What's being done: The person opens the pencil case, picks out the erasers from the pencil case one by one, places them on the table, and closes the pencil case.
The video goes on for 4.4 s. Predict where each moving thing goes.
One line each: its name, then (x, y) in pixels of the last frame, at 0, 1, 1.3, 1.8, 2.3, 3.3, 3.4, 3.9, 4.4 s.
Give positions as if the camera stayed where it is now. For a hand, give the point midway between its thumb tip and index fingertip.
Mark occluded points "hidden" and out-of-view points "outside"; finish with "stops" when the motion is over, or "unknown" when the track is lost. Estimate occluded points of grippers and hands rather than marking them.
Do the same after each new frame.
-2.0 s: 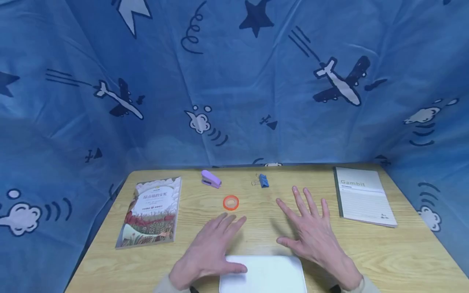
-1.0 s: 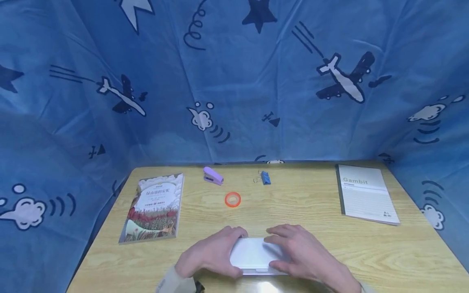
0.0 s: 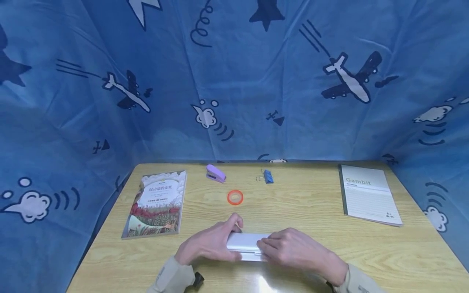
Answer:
white plastic pencil case: (261, 247) (259, 249) (260, 245) (260, 236) stops
pink eraser: hidden (235, 242) (235, 242) (235, 242) (235, 242) (248, 233) (263, 226) (314, 225) (315, 226)
left hand: (241, 239) (230, 234) (227, 232) (231, 231) stops
right hand: (259, 242) (258, 233) (260, 214) (263, 201) (243, 232) (251, 228) (266, 222) (315, 221) (313, 222)

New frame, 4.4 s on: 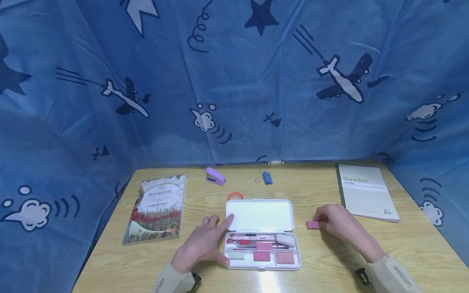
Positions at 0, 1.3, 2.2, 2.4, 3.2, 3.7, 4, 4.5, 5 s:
pink eraser: (264, 246) (263, 246) (316, 223) (328, 224) (345, 225) stops
right hand: (313, 221) (266, 239) (314, 220) (326, 220) (342, 222) (341, 220) (325, 217) (287, 235) (286, 234)

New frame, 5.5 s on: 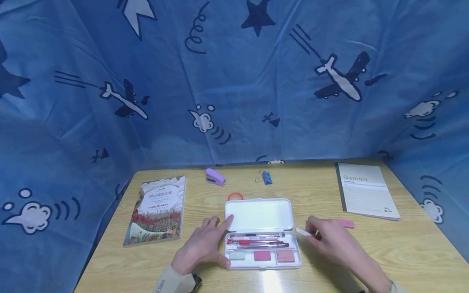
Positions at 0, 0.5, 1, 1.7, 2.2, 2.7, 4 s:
white eraser: (304, 233) (319, 240) stops
pale green eraser: (237, 256) (237, 256) (237, 256) (237, 256) (237, 256) (238, 255) (322, 231)
right hand: (304, 232) (319, 238) (320, 239) (291, 234) (248, 248) (239, 248) (321, 227)

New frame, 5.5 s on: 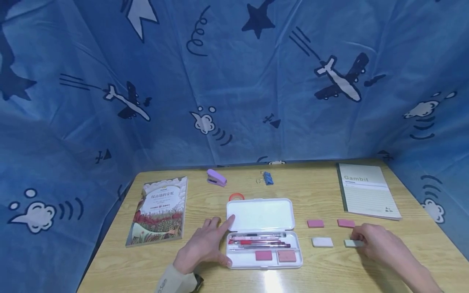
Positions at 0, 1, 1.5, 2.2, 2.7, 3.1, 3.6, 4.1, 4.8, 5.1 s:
dark pink eraser: (263, 256) (263, 256) (264, 255) (273, 244) (314, 251) (332, 261) (331, 264) (331, 263) hidden hidden
right hand: (349, 239) (267, 248) (266, 249) (271, 243) (311, 248) (329, 257) (327, 259) (327, 260) (294, 250) (290, 248)

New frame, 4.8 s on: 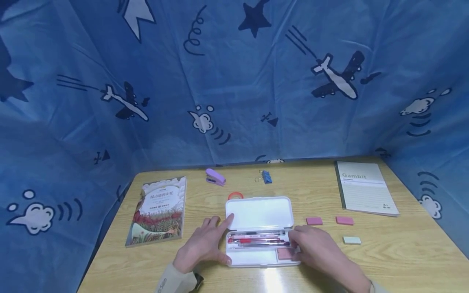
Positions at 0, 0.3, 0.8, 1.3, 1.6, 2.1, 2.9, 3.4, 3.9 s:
salmon pink eraser: (286, 253) (286, 253) (285, 254) (285, 246) (294, 246) (340, 248) (360, 260) (360, 261) hidden
right hand: (292, 247) (289, 246) (284, 249) (287, 243) (295, 243) (337, 243) (353, 254) (344, 242) (289, 202)

